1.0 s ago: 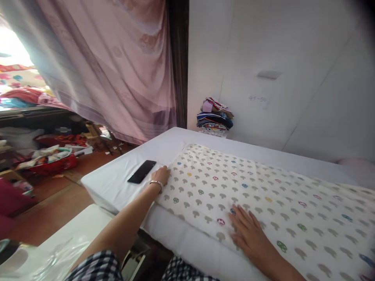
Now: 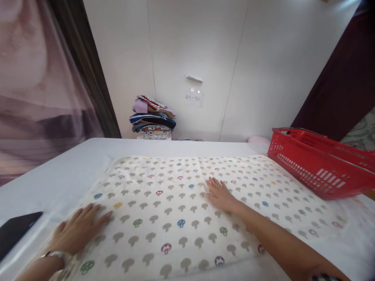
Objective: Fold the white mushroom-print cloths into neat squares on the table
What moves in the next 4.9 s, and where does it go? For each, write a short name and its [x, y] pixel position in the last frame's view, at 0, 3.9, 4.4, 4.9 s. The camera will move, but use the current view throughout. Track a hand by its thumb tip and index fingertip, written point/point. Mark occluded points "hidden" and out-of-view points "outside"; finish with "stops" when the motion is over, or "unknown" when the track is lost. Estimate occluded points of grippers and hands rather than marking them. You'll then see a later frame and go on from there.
right hand: [206, 194]/[205, 182] [311, 212]/[308, 206] [291, 217]/[292, 208] [278, 225]/[275, 210]

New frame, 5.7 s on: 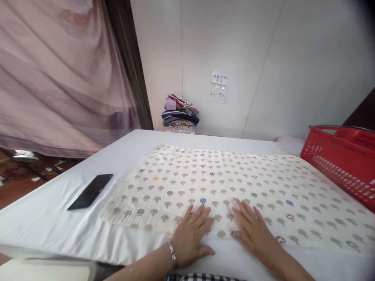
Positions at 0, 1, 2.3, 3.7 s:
left hand: [211, 257]/[215, 221] [143, 199]/[135, 190] [159, 209]/[157, 191] unknown
right hand: [238, 235]/[232, 211] [226, 217]/[221, 198] [218, 156]/[222, 152] [204, 177]/[204, 171]

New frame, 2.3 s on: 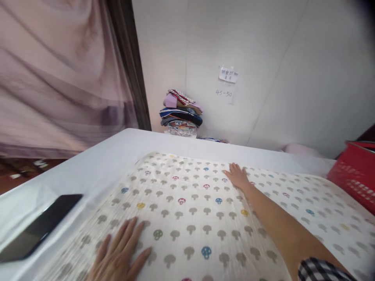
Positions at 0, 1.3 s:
right hand: [226, 170]/[230, 164] [210, 209]/[208, 196]

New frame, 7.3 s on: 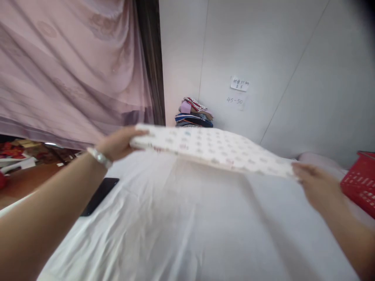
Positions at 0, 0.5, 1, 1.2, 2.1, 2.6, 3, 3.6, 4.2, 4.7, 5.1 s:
white mushroom-print cloth: [214, 148] [202, 191] [197, 196] [197, 196] [197, 194] [197, 195] [194, 192] [190, 193] stops
right hand: [293, 169]/[292, 165] [271, 235]/[269, 230] [265, 259]/[262, 260] [267, 254]/[263, 252] [280, 253]/[275, 245] [281, 257]/[274, 255] [273, 222]/[268, 219] [252, 199]/[252, 192] [250, 203]/[253, 192] [253, 200]/[252, 192] [253, 204]/[254, 197]

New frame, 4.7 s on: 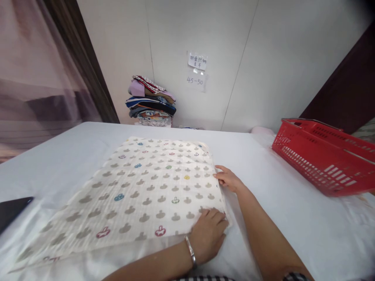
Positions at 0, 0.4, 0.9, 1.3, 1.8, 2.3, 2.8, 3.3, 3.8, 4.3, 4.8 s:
right hand: [214, 175]/[214, 168] [215, 178]/[216, 172] [213, 177]/[215, 177] [214, 177]/[215, 176] [212, 179]/[218, 182] [213, 174]/[220, 179] [213, 176]/[216, 176] [213, 176]/[217, 177] [215, 177]/[218, 176] [214, 175]/[216, 173] [216, 176]/[218, 175]

